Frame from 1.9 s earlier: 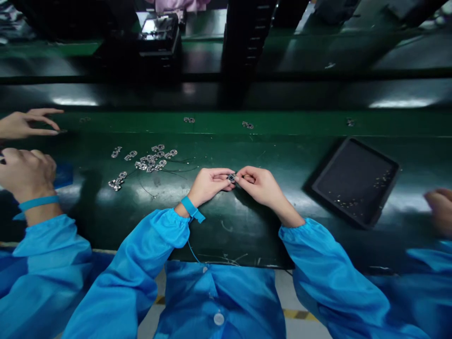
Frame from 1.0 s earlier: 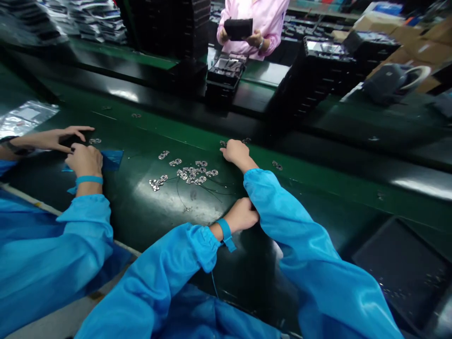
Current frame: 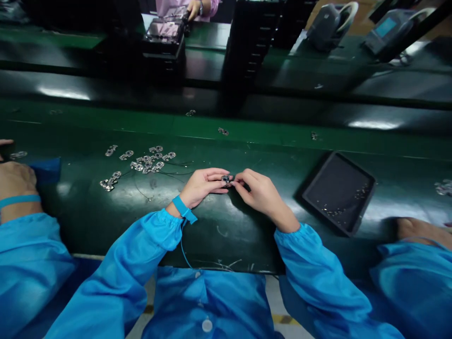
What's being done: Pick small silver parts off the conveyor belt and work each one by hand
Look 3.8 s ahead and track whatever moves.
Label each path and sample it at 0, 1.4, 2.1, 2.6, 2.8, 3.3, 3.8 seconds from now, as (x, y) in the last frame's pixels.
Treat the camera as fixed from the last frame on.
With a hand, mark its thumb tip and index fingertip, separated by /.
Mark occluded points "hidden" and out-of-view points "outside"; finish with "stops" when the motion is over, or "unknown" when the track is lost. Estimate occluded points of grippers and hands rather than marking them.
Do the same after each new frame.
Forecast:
small silver metal part: (228, 179) (229, 181) (228, 181) (228, 184) (225, 183) (221, 123) (206, 123)
small silver metal part: (223, 131) (223, 131) (223, 131) (223, 131) (223, 131) (223, 131) (162, 128)
left hand: (229, 183)/(229, 172) (231, 186)/(231, 180) (233, 186)/(231, 180) (233, 189)/(234, 184) (232, 189)/(233, 187) (226, 184)/(227, 179) unknown
right hand: (236, 183)/(235, 184) (234, 185)/(233, 186) (236, 184)/(235, 183) (233, 181)/(231, 183) (233, 181)/(231, 185) (234, 121)/(239, 122) (175, 133)/(179, 134)

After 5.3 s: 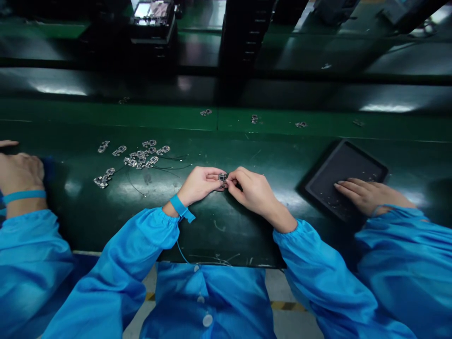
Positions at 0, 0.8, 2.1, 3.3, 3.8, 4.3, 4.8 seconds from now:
small silver metal part: (223, 179) (223, 178) (224, 177) (232, 111) (224, 111) (206, 110) (206, 110)
small silver metal part: (254, 119) (254, 119) (254, 119) (254, 119) (175, 112) (208, 173) (221, 176)
left hand: (229, 185)/(228, 177) (229, 185)/(228, 179) (230, 186)/(227, 178) (227, 179)/(225, 174) (223, 172)/(223, 173) (225, 175)/(226, 173) (228, 181)/(228, 178)
right hand: (230, 182)/(229, 183) (230, 182)/(229, 182) (229, 177)/(229, 180) (233, 107)/(240, 106) (210, 117)/(213, 120) (228, 179)/(226, 181) (230, 182)/(230, 183)

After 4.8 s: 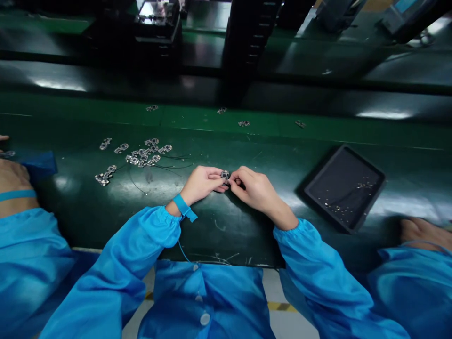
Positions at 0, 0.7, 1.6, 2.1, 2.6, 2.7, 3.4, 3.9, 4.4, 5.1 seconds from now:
small silver metal part: (222, 110) (222, 110) (222, 110) (222, 110) (222, 110) (222, 110) (222, 110) (222, 110) (222, 110) (200, 158)
small silver metal part: (225, 176) (227, 177) (227, 177) (227, 177) (226, 179) (226, 178) (228, 163) (220, 120) (200, 117) (161, 112)
left hand: (230, 182)/(230, 178) (229, 183)/(230, 180) (229, 183)/(231, 181) (228, 184)/(230, 182) (229, 185)/(230, 184) (230, 185)/(231, 184) (224, 182)/(227, 169) (225, 184)/(229, 181) (223, 185)/(226, 185) (203, 156)/(219, 162)
right hand: (232, 182)/(231, 183) (232, 181)/(233, 182) (234, 181)/(232, 182) (233, 180)/(232, 182) (232, 179)/(231, 178) (231, 179)/(230, 180) (235, 161)/(237, 164) (223, 112)/(228, 108) (180, 107)/(182, 108) (227, 160)/(224, 163)

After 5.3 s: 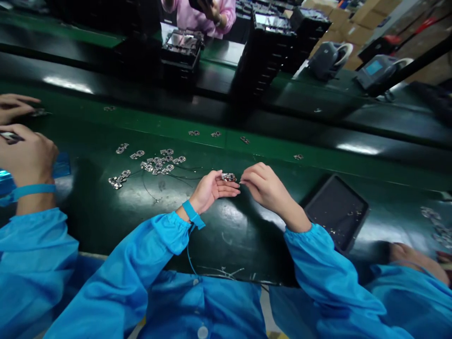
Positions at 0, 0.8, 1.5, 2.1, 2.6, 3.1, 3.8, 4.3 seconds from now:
small silver metal part: (228, 176) (231, 180) hidden hidden (185, 117) stops
small silver metal part: (194, 133) (194, 133) (194, 133) (160, 130) (212, 168) (232, 180) (241, 186) (243, 188)
left hand: (221, 172)/(235, 180) (230, 179)/(224, 173) (233, 189)/(229, 174) (229, 187)/(233, 184) (209, 162)/(224, 171) (236, 182)/(233, 176) (241, 191)/(237, 184) (242, 192)/(238, 185)
right hand: (246, 181)/(243, 184) (225, 175)/(228, 177) (193, 122)/(196, 119) (176, 131)/(177, 132) (226, 168)/(227, 171) (236, 185)/(236, 187) (242, 191)/(241, 193) (242, 191)/(241, 193)

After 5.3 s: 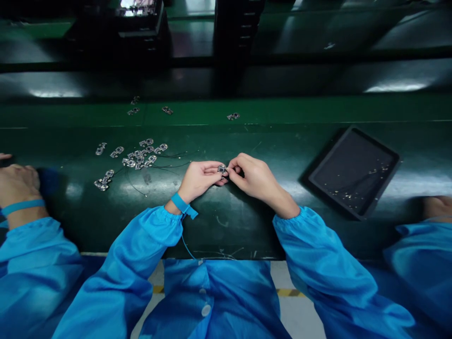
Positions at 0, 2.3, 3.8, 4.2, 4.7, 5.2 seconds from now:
small silver metal part: (222, 170) hidden (144, 121) stops
small silver metal part: (167, 110) (167, 110) (222, 167) (222, 169) stops
right hand: (230, 170)/(230, 172) (157, 110)/(156, 110) (231, 171)/(230, 173) stops

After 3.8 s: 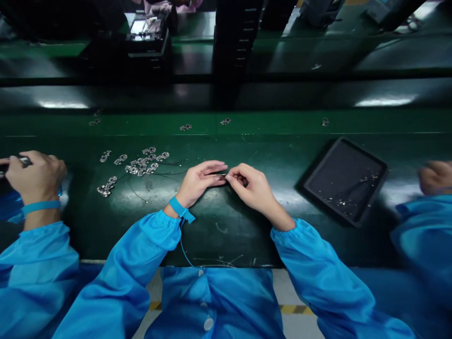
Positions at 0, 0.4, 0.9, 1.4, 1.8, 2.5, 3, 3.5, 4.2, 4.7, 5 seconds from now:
small silver metal part: (185, 127) (185, 127) (185, 127) (185, 127) (185, 127) (185, 127) (185, 127) (185, 127) (185, 127) (123, 124) (206, 166)
small silver metal part: (222, 173) (221, 175) (222, 176) (224, 178) (224, 179) (224, 179) (224, 179) (224, 179) (212, 130) stops
left hand: (222, 177)/(224, 168) (223, 177)/(224, 166) (227, 180)/(226, 169) (227, 181)/(227, 173) (228, 184)/(228, 175) (229, 184)/(228, 175) (226, 186)/(230, 176) (226, 185)/(228, 168) unknown
right hand: (230, 177)/(229, 180) (231, 179)/(227, 181) (231, 180)/(228, 181) (231, 180)/(229, 182) (229, 180)/(229, 182) (232, 180)/(231, 182) (229, 179)/(230, 178) (229, 174)/(230, 177) (141, 138)/(152, 138) (142, 125)/(148, 131) (208, 164)/(215, 167)

